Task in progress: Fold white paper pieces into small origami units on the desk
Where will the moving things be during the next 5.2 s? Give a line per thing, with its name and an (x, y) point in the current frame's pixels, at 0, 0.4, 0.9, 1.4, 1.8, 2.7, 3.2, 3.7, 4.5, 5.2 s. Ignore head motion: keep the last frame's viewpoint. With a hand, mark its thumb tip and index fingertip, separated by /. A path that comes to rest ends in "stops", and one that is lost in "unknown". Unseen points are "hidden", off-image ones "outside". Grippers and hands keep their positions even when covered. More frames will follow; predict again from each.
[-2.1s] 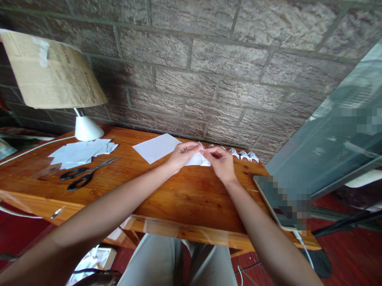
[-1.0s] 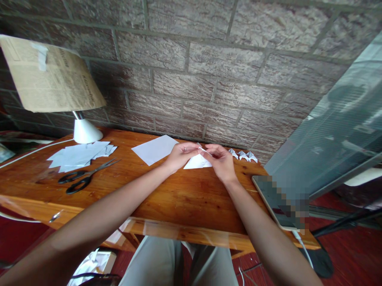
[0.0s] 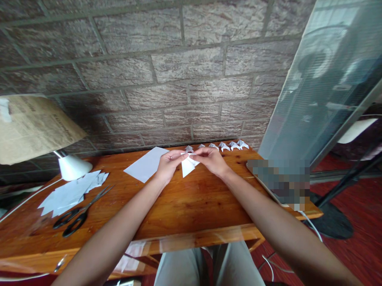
white folded paper triangle: (189, 164) (191, 165) (188, 163) (194, 165) (194, 164) (194, 159) (196, 161) (194, 157) stops
left hand: (188, 156)/(185, 153) (189, 157)/(188, 154) (187, 153)/(185, 153) (191, 161)/(190, 158) (191, 164)/(191, 159) (192, 160)/(190, 154) (192, 157)/(193, 157) (190, 157)/(190, 153) stops
right hand: (190, 157)/(192, 156) (191, 155)/(192, 156) (191, 153)/(189, 155) (191, 157)/(191, 158) (190, 160)/(189, 155) (195, 147)/(188, 153) (196, 147)/(191, 153) (196, 146)/(192, 147) (195, 150)/(196, 146) (193, 152)/(195, 141)

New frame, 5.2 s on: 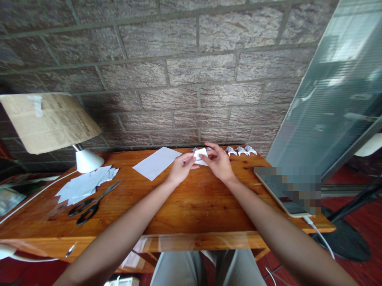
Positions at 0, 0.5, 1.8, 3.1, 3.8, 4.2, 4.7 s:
white folded paper triangle: (201, 156) (199, 157) (201, 166) (204, 168) stops
right hand: (201, 154)/(204, 144) (204, 154)/(197, 153) (200, 158)/(199, 157) stops

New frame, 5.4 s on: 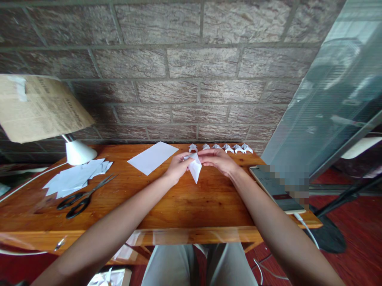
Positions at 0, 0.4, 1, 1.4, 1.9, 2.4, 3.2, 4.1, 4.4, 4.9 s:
white folded paper triangle: (195, 167) (195, 166) (194, 168) (194, 169) (195, 165) (196, 163) (195, 163) (198, 159) stops
left hand: (198, 158)/(197, 157) (198, 158)/(198, 157) (197, 159)/(198, 157) (198, 158)/(198, 157) (197, 157)/(195, 152) (194, 155)/(195, 152) (193, 152)/(193, 149) (195, 155)/(194, 152) stops

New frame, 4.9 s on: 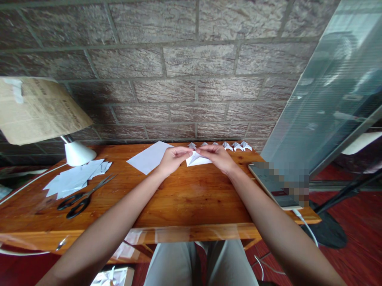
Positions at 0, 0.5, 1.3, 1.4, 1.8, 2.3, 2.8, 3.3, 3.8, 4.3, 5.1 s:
white folded paper triangle: (196, 160) (198, 162) (196, 164) (194, 164) (191, 165) (190, 167) (192, 165) (195, 166) stops
right hand: (197, 152)/(195, 152) (197, 154)/(197, 155) (194, 158)/(194, 158) (194, 158)/(194, 160) (193, 160)/(194, 163) (193, 161)/(193, 164) (194, 158)/(194, 161) (194, 158)/(194, 161) (195, 157)/(195, 160) (196, 157)/(196, 161) (197, 156)/(198, 158)

